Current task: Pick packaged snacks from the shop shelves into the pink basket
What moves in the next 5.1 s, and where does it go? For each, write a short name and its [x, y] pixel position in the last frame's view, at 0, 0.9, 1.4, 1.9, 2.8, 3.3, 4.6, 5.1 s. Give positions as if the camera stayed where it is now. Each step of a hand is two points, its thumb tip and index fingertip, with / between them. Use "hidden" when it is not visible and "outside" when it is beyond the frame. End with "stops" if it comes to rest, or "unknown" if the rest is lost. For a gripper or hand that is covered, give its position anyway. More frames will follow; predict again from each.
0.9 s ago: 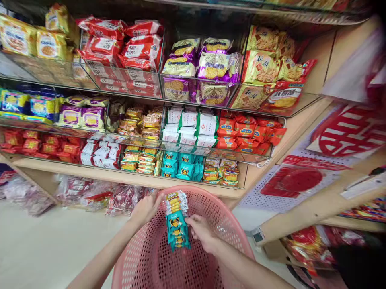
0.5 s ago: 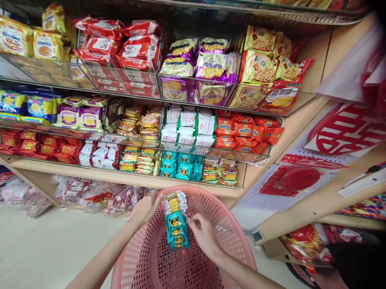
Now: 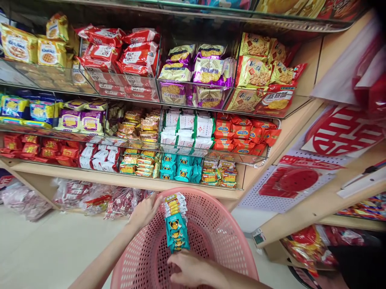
pink plastic basket: [185, 246] [185, 245] [185, 240] [188, 231] [187, 226] [187, 221] stops
left hand: [161, 197]/[161, 195] [161, 197]/[160, 195] [161, 196]/[162, 194] [169, 190]/[166, 196] stops
right hand: [174, 282]/[167, 268] [149, 275]/[158, 230] [149, 288]/[146, 255] unknown

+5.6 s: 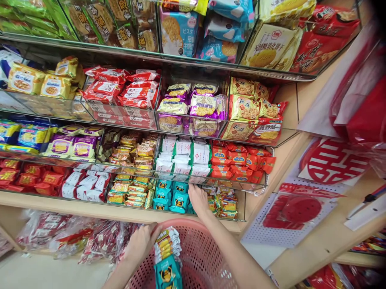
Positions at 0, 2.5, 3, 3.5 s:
pink plastic basket: [183, 262] hidden outside outside
teal snack packet: hidden [202, 256] [189, 270] [171, 268]
right hand: [191, 189]/[188, 185] [212, 255]/[211, 261] [200, 250]/[201, 257] [181, 247]/[183, 251]

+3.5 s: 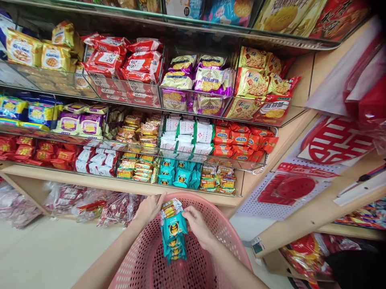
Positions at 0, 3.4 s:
pink plastic basket: [183, 249] [187, 236]
left hand: [164, 195]/[161, 202] [157, 202]/[163, 193]
right hand: [183, 213]/[184, 216] [160, 252]/[157, 236]

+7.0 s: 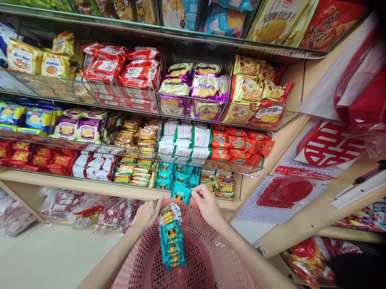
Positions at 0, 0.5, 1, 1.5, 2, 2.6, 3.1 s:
teal snack packet: [181, 195] [170, 227] stops
left hand: [158, 205]/[161, 199] [157, 206]/[162, 197] [157, 206]/[163, 197] [159, 205]/[160, 201] [159, 205]/[161, 202] [161, 203]/[160, 204] [161, 202]/[159, 207]
right hand: [193, 191]/[193, 194] [182, 217]/[184, 220] [179, 215]/[182, 217] [178, 217]/[180, 218] [176, 216]/[180, 218] [182, 213]/[184, 213] [164, 288]/[165, 275]

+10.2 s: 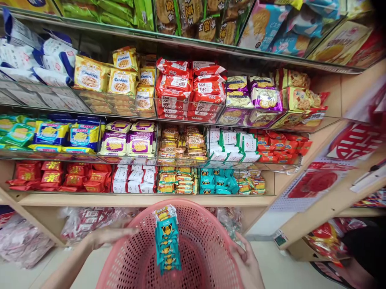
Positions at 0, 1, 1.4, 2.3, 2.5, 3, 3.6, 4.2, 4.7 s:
pink plastic basket: [172, 252] [175, 251] [172, 250] [171, 248] [174, 246] [174, 241] stops
left hand: [138, 230]/[140, 225] [162, 200]/[156, 210] [161, 200]/[155, 209] [160, 200]/[154, 210] stops
right hand: [233, 244]/[236, 233] [229, 241]/[231, 233] [227, 241]/[228, 233] [227, 237]/[228, 229] [218, 207]/[216, 201] [196, 179]/[192, 175] [194, 179]/[193, 180] [195, 176]/[194, 177] [197, 173]/[195, 175]

